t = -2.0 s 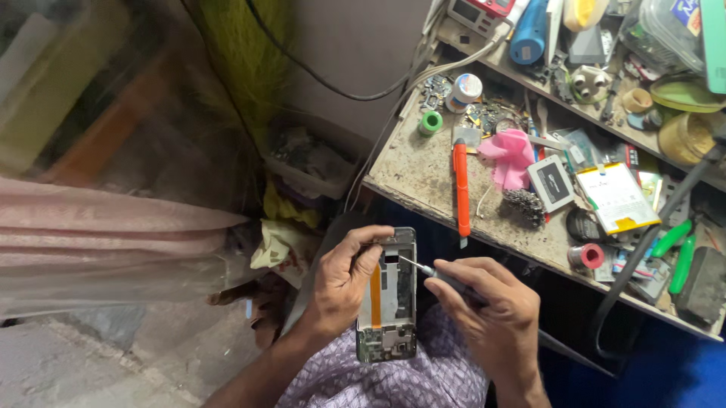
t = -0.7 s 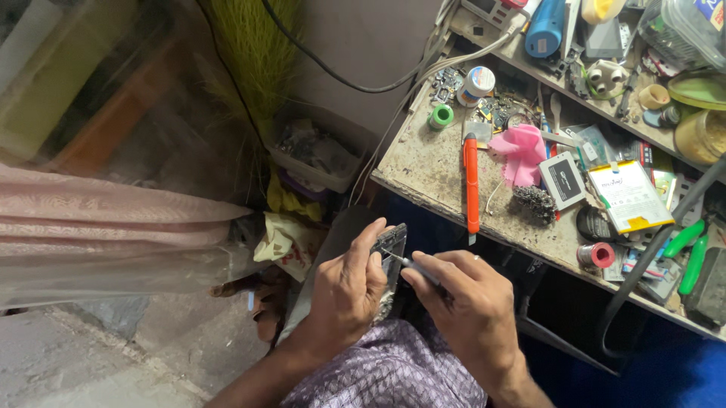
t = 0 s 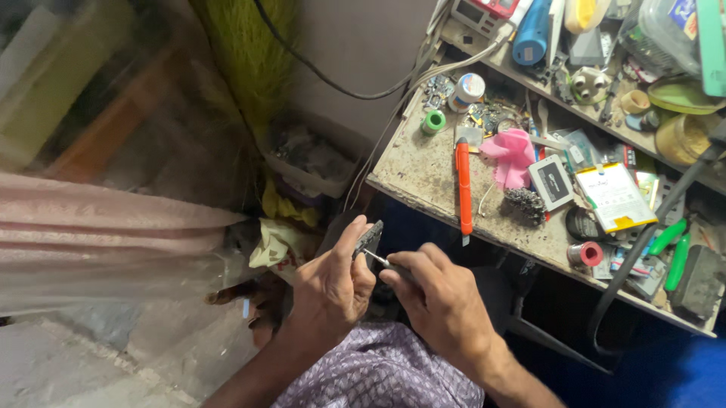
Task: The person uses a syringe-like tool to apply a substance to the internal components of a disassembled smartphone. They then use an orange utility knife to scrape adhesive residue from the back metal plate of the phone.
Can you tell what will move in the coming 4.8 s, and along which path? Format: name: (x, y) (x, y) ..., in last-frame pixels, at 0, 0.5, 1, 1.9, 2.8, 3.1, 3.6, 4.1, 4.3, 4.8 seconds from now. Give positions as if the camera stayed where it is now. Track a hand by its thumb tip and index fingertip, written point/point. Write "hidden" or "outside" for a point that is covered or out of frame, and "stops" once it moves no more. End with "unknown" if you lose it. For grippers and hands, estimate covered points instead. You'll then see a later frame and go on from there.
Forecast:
disassembled smartphone: (370, 252) (363, 248) (358, 247) (356, 250) (366, 307) (362, 304) (370, 288) (396, 286) (411, 283) (380, 254)
gray syringe-like tool: (399, 273) (386, 265) (392, 271) (389, 267) (421, 244) (459, 235) (582, 264) (572, 252) stops
left hand: (364, 253)/(359, 215) (355, 257)/(352, 216) (350, 255)/(347, 217) (339, 247)/(326, 204) (337, 240)/(358, 247) (333, 244)/(351, 249) (357, 239)/(366, 237) (371, 239)/(387, 237) (384, 230)/(403, 231) (372, 249)/(374, 243)
right hand: (389, 275)/(395, 257) (382, 270)/(385, 250) (373, 278)/(380, 246) (374, 279)/(375, 244) (391, 242)/(385, 231) (450, 245)/(448, 219) (568, 249)/(582, 243) (527, 242)/(535, 232) (429, 266)/(422, 246) (461, 218)/(481, 204)

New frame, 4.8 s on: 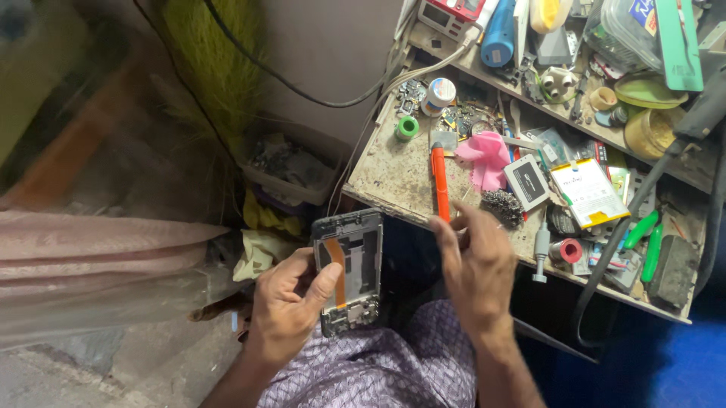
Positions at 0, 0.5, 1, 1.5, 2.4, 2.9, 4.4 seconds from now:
disassembled smartphone: (348, 271) (343, 278) (361, 286) (340, 258) (395, 256) (389, 252) (392, 249)
orange utility knife: (441, 193) (516, 210) (434, 244) (441, 251) (429, 260) (418, 255) (446, 238)
left hand: (339, 268)/(342, 259) (331, 253)/(339, 248) (352, 266)/(356, 250) (386, 287)/(381, 248) (380, 215)/(386, 213) (375, 211)/(381, 210) (375, 207)/(382, 206)
right hand: (431, 227)/(451, 211) (487, 201)/(490, 201) (400, 238)/(411, 207) (403, 253)/(418, 219) (410, 241)/(411, 216) (393, 237)/(391, 213) (422, 217)/(419, 196)

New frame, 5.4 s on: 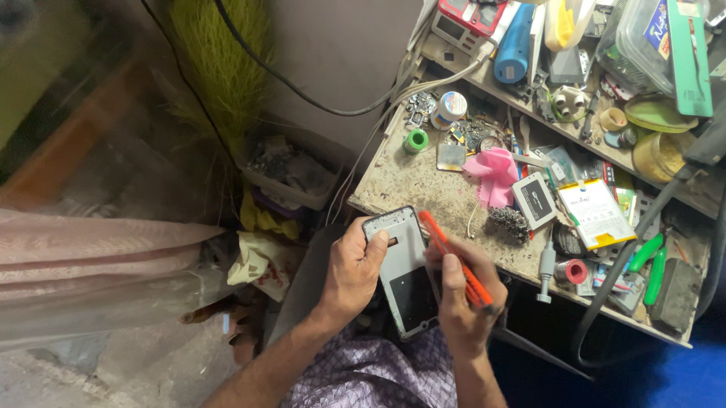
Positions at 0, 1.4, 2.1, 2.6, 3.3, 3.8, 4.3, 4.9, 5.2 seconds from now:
disassembled smartphone: (404, 272) (402, 271) (399, 270) (402, 272) (390, 274) (393, 276) (392, 277) (399, 299) (412, 304)
orange utility knife: (456, 260) (430, 266) (420, 269) (439, 264) (405, 275) (426, 263) (410, 267) (452, 284) (461, 284)
left hand: (385, 230)/(387, 226) (387, 229)/(390, 228) (385, 226)/(389, 225) (388, 228)/(393, 228) (381, 234)/(384, 231) (381, 232)/(389, 230) (382, 234)/(388, 231) (381, 274)/(379, 269) (374, 286)/(384, 285)
right hand: (451, 256)/(454, 235) (422, 257)/(420, 238) (418, 258)/(416, 240) (432, 256)/(434, 237) (394, 271)/(392, 252) (416, 259)/(410, 238) (399, 264)/(395, 243) (436, 282)/(442, 255) (448, 285)/(450, 262)

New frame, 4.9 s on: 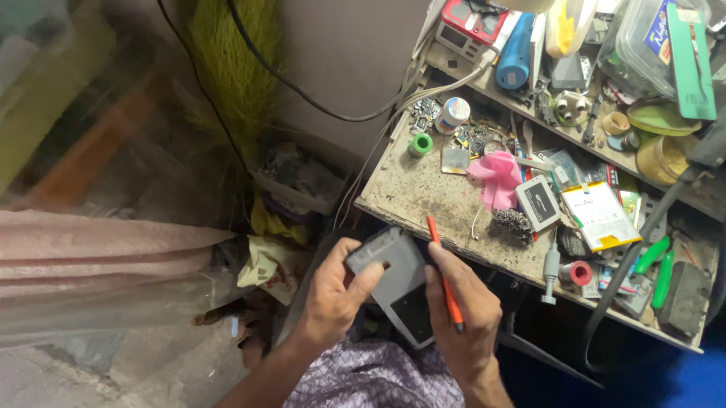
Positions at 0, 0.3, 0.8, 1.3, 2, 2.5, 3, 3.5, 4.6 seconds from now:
disassembled smartphone: (396, 288) (408, 293) (404, 248) (404, 233) stops
orange utility knife: (446, 273) (452, 271) (432, 296) (390, 284) (399, 277) (470, 246) (472, 237) (453, 241) (454, 243)
left hand: (378, 265)/(377, 261) (371, 275)/(382, 275) (368, 258)/(370, 242) (367, 249)/(367, 227) (368, 246)/(371, 231) (366, 244)/(372, 227) (367, 241)/(372, 225) stops
right hand: (431, 271)/(436, 246) (441, 273)/(442, 250) (424, 292)/(420, 268) (379, 280)/(376, 262) (396, 266)/(396, 252) (463, 239)/(462, 221) (466, 229)/(467, 213) (447, 231)/(447, 216) (452, 234)/(450, 217)

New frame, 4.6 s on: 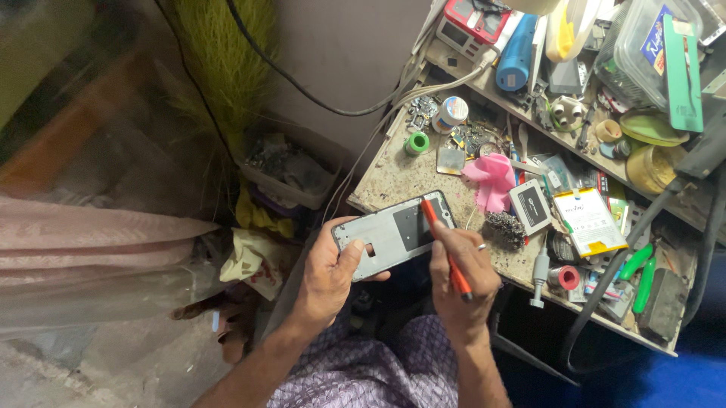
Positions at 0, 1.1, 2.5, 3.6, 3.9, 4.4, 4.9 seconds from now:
disassembled smartphone: (394, 236) (395, 234) (397, 237) (359, 331) (367, 348) (364, 361) (360, 360)
orange utility knife: (447, 248) (425, 261) (449, 253) (440, 300) (448, 319) (448, 339) (444, 338)
left hand: (357, 240)/(361, 222) (357, 239)/(362, 221) (361, 241)/(366, 225) (385, 300)/(373, 269) (383, 306)/(397, 294) (378, 318)/(381, 309) (344, 338)/(347, 329)
right hand: (445, 239)/(444, 221) (419, 254)/(417, 236) (441, 245)/(438, 227) (420, 294)/(422, 274) (427, 311)/(430, 295) (425, 327)/(429, 312) (426, 327)/(430, 313)

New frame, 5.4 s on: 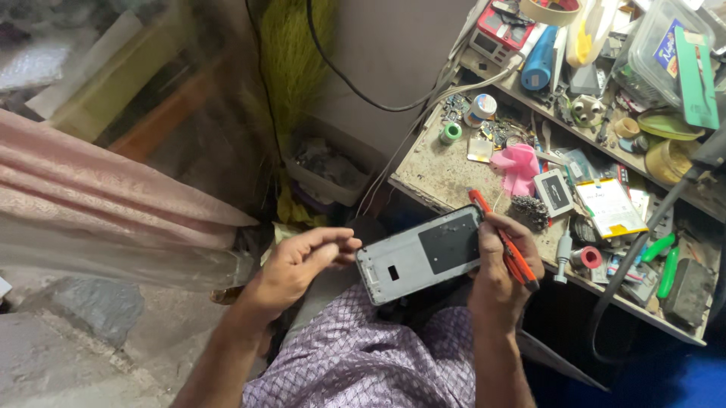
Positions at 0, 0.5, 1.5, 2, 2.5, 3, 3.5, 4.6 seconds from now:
disassembled smartphone: (422, 255) (414, 256) (424, 246) (434, 235) (426, 238) (416, 244) (420, 234) (424, 189)
orange utility knife: (504, 239) (491, 239) (503, 238) (516, 234) (505, 239) (494, 241) (495, 229) (452, 227)
left hand: (338, 249)/(355, 234) (376, 243)/(384, 240) (363, 233)/(366, 227) (349, 221)/(362, 217) (364, 218)/(370, 222) (382, 224)/(376, 225) (376, 226)/(381, 219) (393, 194)/(399, 193)
right hand: (488, 227)/(490, 218) (476, 227)/(480, 217) (489, 224)/(492, 215) (506, 218)/(505, 212) (494, 226)/(497, 218) (482, 229)/(485, 220) (485, 217)/(486, 209) (439, 215)/(437, 205)

